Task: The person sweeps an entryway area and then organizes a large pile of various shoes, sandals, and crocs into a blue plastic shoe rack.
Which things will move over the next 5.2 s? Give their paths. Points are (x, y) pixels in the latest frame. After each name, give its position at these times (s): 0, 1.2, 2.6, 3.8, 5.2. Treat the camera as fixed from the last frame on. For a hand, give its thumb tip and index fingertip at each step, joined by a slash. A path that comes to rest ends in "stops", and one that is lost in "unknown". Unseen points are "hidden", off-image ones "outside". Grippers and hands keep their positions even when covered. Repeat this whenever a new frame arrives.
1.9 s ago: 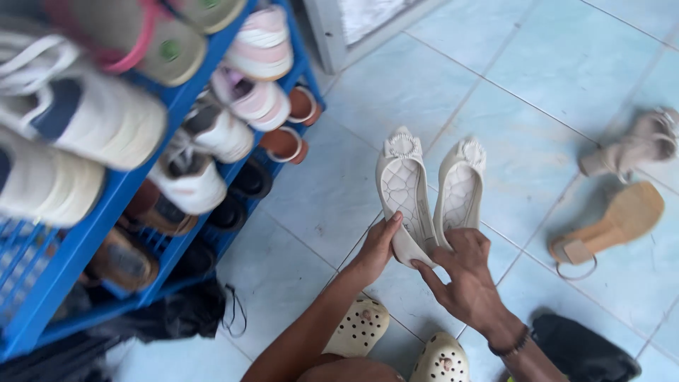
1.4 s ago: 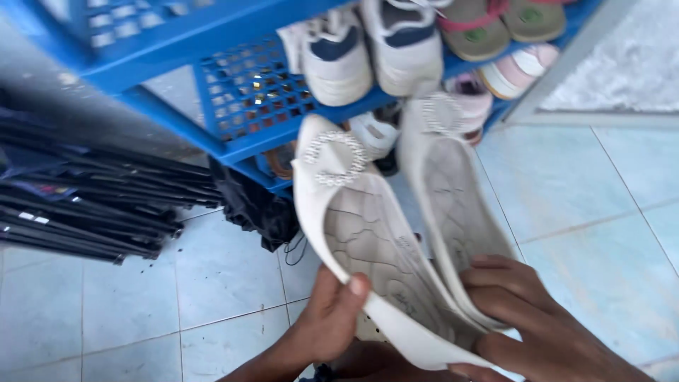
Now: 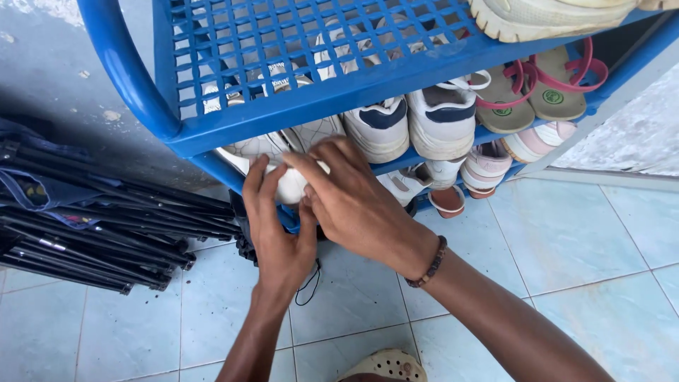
white pointed flat shoe: (265, 159) (244, 146) stops
white pointed flat shoe: (316, 136) (335, 139) stops
beige block-heel sandal: outside outside outside (624, 361) outside
left hand: (305, 203)/(281, 167) (466, 292)/(472, 287) outside outside/(580, 348) (385, 64)/(290, 18)
right hand: (308, 201)/(293, 161) (533, 353)/(544, 304) outside outside (387, 14)/outside

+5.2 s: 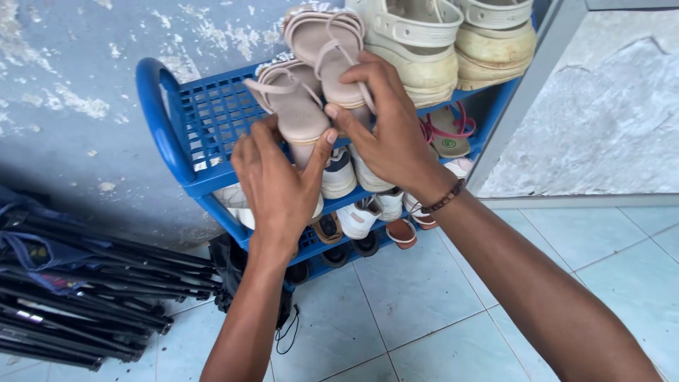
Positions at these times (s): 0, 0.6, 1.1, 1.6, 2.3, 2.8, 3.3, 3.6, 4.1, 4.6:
beige block-heel sandal: (294, 108) (311, 107) (323, 119) hidden hidden hidden hidden hidden hidden hidden
beige block-heel sandal: (331, 58) (339, 60) (339, 81) stops
black and neon green sneaker: outside outside outside outside outside outside outside outside outside (519, 378)
left hand: (335, 138)/(278, 117) (350, 141)/(296, 121) (352, 169)/(293, 130) (299, 159)/(293, 156) outside outside outside outside (503, 368)/(508, 352) (488, 380)/(479, 369)
right hand: (333, 112)/(346, 79) (345, 102)/(351, 71) (456, 197)/(495, 143) outside outside outside outside outside outside outside

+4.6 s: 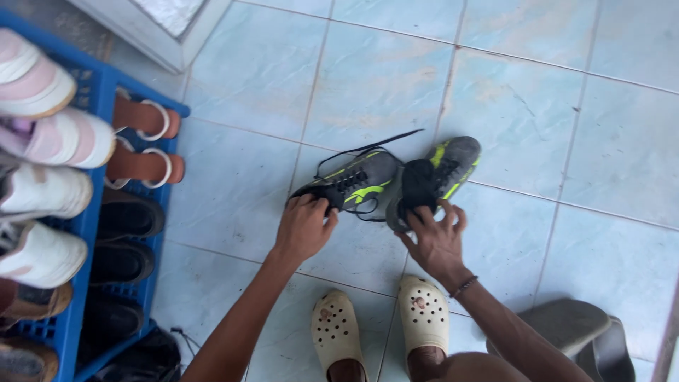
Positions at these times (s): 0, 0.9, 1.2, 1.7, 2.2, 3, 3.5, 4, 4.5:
black and neon green sneaker: (350, 183) (337, 180) (342, 183) (288, 143) hidden hidden hidden hidden hidden
black and neon green sneaker: (435, 183) (295, 144) (308, 145) (193, 124) hidden hidden hidden hidden hidden
left hand: (334, 211)/(324, 209) (275, 198)/(267, 180) (300, 200)/(292, 188) (225, 207)/(216, 194) unknown
right hand: (398, 236)/(408, 211) (283, 208)/(281, 197) (337, 213)/(361, 217) (299, 196)/(303, 160) unknown

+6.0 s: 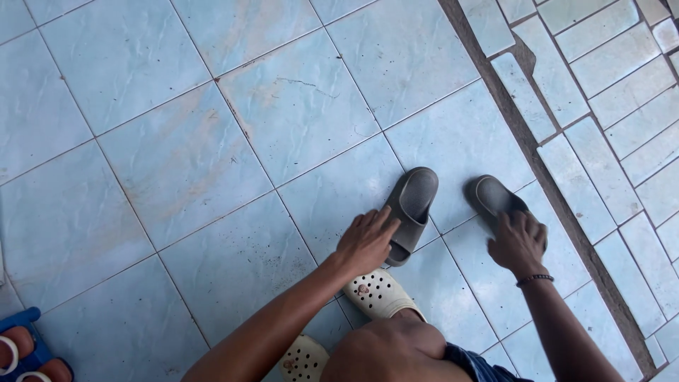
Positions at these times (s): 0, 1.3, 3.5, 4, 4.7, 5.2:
dark grey slide sandal: (408, 214) (221, 261) (94, 260) (94, 260) (94, 260) hidden
dark grey slide sandal: (503, 210) (40, 362) hidden hidden hidden hidden
left hand: (385, 245)/(391, 218) (179, 295)/(148, 298) unknown
right hand: (489, 238)/(494, 214) (160, 260)/(166, 262) unknown

